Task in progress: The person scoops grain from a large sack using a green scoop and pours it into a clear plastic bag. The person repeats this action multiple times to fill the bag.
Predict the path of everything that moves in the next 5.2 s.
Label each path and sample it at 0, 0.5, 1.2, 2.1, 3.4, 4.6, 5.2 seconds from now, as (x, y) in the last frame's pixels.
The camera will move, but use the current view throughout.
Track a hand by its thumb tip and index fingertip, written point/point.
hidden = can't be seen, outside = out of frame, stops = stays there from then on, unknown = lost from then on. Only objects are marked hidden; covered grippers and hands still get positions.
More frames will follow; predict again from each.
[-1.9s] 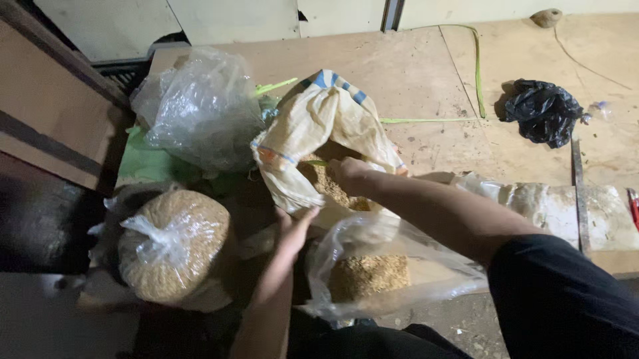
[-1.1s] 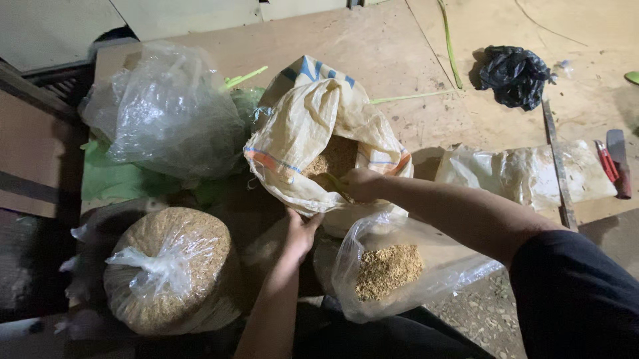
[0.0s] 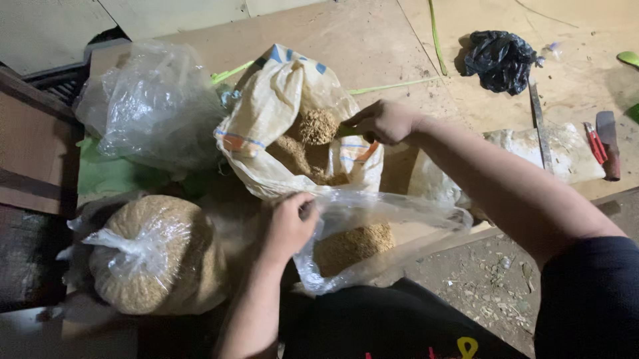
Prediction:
green plastic scoop: (327, 129) (365, 173) (385, 142) (310, 162) (348, 133) (412, 164) (426, 140)
left hand: (322, 206)/(315, 195) (310, 185)/(306, 185) (299, 231)/(286, 220) (296, 192)/(278, 190) (326, 210)/(311, 196) (311, 230)/(305, 234) (301, 234)/(295, 234)
right hand: (367, 134)/(346, 132) (402, 171)/(385, 165) (428, 152)/(414, 138) (318, 164)/(318, 166) (373, 134)/(361, 134) (435, 193)/(443, 184) (444, 172)/(449, 161)

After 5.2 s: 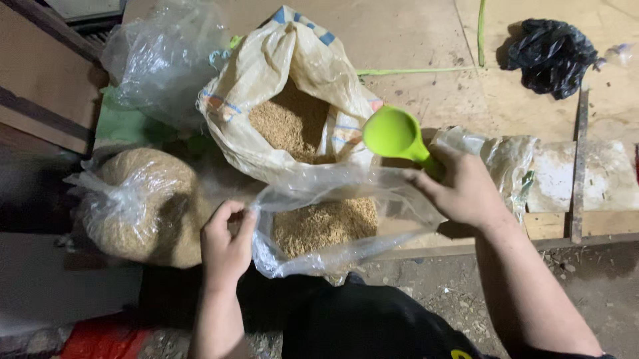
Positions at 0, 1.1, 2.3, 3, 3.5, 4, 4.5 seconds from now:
green plastic scoop: (396, 136) hidden (318, 120) (336, 179) (316, 113) (301, 130) (290, 143)
left hand: (250, 210)/(248, 210) (268, 168)/(270, 165) (279, 122)/(282, 115) (293, 147)/(287, 154) (289, 157)/(286, 163) (269, 166)/(264, 175) (272, 166)/(261, 160)
right hand: (409, 173)/(420, 163) (316, 132)/(314, 129) (359, 122)/(352, 124) (368, 170)/(362, 159) (358, 124)/(344, 118) (314, 84)/(320, 94) (302, 151)/(306, 150)

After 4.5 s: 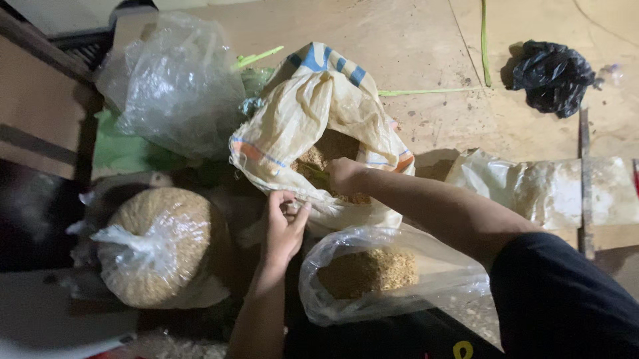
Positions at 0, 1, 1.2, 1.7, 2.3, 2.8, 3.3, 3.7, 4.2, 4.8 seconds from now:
green plastic scoop: (318, 175) (381, 146) (393, 190) (486, 203) (520, 167) (497, 178) (494, 148) (346, 144) (339, 153) (333, 161)
open clear plastic bag partly filled with grain: (375, 273) (381, 251) (382, 259) (388, 256) (399, 243) (396, 245) (381, 259) (382, 261) (386, 256) (386, 256)
left hand: (309, 205)/(296, 199) (331, 197)/(330, 196) (326, 201)/(329, 198) (326, 250)/(298, 221) (304, 269)/(298, 274) (320, 265)/(307, 271) (318, 282)/(309, 271) (346, 255)/(345, 231) (319, 166)/(320, 118) (313, 157)/(305, 139)
right hand: (331, 183)/(333, 181) (431, 154)/(414, 154) (432, 192)/(413, 188) (499, 243)/(497, 227) (501, 216)/(498, 217) (495, 225)/(496, 216) (528, 194)/(517, 181) (377, 146)/(367, 138) (344, 132)/(347, 126) (347, 170)/(336, 160)

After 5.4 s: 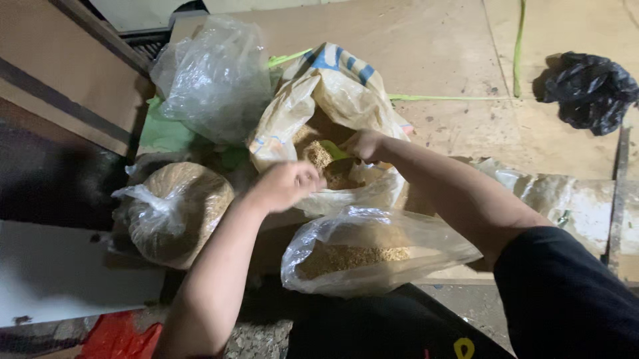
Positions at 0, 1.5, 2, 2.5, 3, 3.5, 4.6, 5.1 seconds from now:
green plastic scoop: (327, 153) (347, 147) (321, 163) (323, 163) (349, 130) (363, 217) (403, 122) (340, 182)
open clear plastic bag partly filled with grain: (364, 252) (364, 252) (364, 252) (364, 252) (351, 241) (359, 247) (355, 237) (338, 252)
left hand: (323, 187)/(314, 184) (283, 195)/(270, 207) (310, 196)/(291, 178) (289, 187)/(263, 175) (298, 210)/(289, 215) (288, 205)/(286, 216) (284, 241)/(270, 239) (310, 244)/(322, 233)
right hand: (349, 153)/(340, 147) (378, 148)/(378, 150) (328, 170)/(334, 169) (344, 163)/(347, 158) (372, 134)/(365, 132) (402, 213)/(387, 208) (425, 170)/(434, 157) (368, 175)/(371, 179)

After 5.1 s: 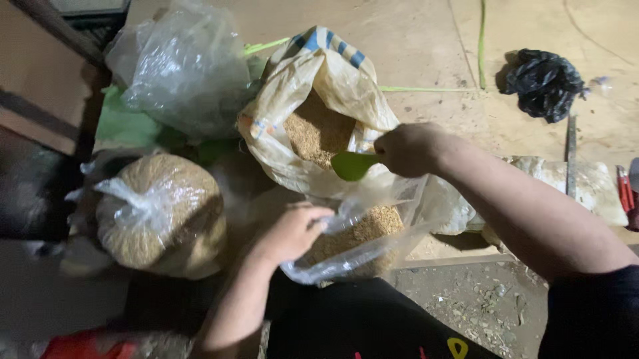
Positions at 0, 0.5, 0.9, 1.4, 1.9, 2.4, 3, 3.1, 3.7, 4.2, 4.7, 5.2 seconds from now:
green plastic scoop: (354, 165) (345, 149) (344, 164) (353, 144) (366, 186) (395, 212) (454, 180) (450, 184) (474, 186) (486, 194) (486, 184) (479, 163)
open clear plastic bag partly filled with grain: (354, 233) (349, 245) (349, 245) (355, 241) (350, 239) (356, 233) (360, 240) (361, 240) (362, 250) (367, 257) (366, 261) (364, 255)
left hand: (329, 225)/(338, 215) (318, 190)/(289, 168) (318, 195)/(297, 171) (325, 236)/(321, 216) (310, 196)/(311, 201) (303, 204)/(301, 200) (245, 249)/(270, 229) (255, 247)/(270, 224) (263, 256)/(272, 248) (274, 259)/(274, 271) (264, 239)/(268, 263) (276, 255)/(252, 232)
right hand: (384, 156)/(384, 160) (363, 162)/(366, 165) (356, 180)/(347, 172) (389, 163)/(371, 151) (412, 186)/(403, 177) (434, 230)/(434, 214) (447, 218)/(451, 204) (439, 224)/(436, 212) (463, 230)/(458, 220) (462, 228)/(459, 236) (457, 226)/(459, 229) (453, 200)/(450, 207)

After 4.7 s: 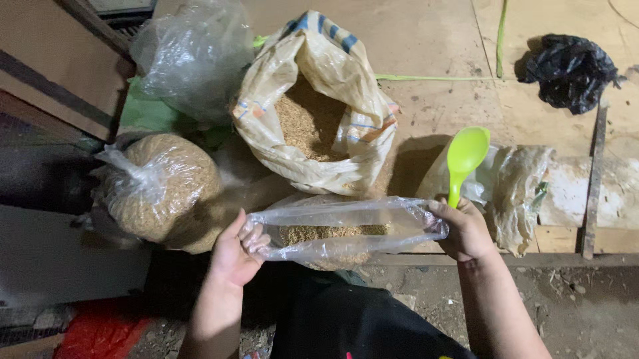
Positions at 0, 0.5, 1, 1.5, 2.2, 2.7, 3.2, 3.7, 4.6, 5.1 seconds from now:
green plastic scoop: (465, 159) (461, 139) (443, 106) (335, 120) (321, 151) (320, 128) (326, 101) (339, 147) (469, 161) (467, 149)
open clear plastic bag partly filled with grain: (334, 232) (334, 227) (332, 222) (332, 222) (332, 222) (332, 222) (338, 209) (341, 214) (345, 213) (337, 214)
left hand: (241, 208)/(244, 230) (251, 223)/(231, 201) (229, 205)/(239, 199) (242, 187)/(256, 185) (284, 162)/(280, 154) (297, 208)/(287, 171) (308, 163)/(306, 165) (298, 153)/(304, 148) (262, 216)/(263, 206) (244, 210)/(253, 205)
right hand: (434, 203)/(437, 207) (434, 178)/(432, 186) (455, 148)/(443, 157) (368, 129)/(363, 120) (326, 155)/(324, 150) (345, 130)/(341, 128) (357, 103)/(349, 105) (373, 149)/(364, 149) (469, 207)/(460, 190) (451, 193)/(450, 193)

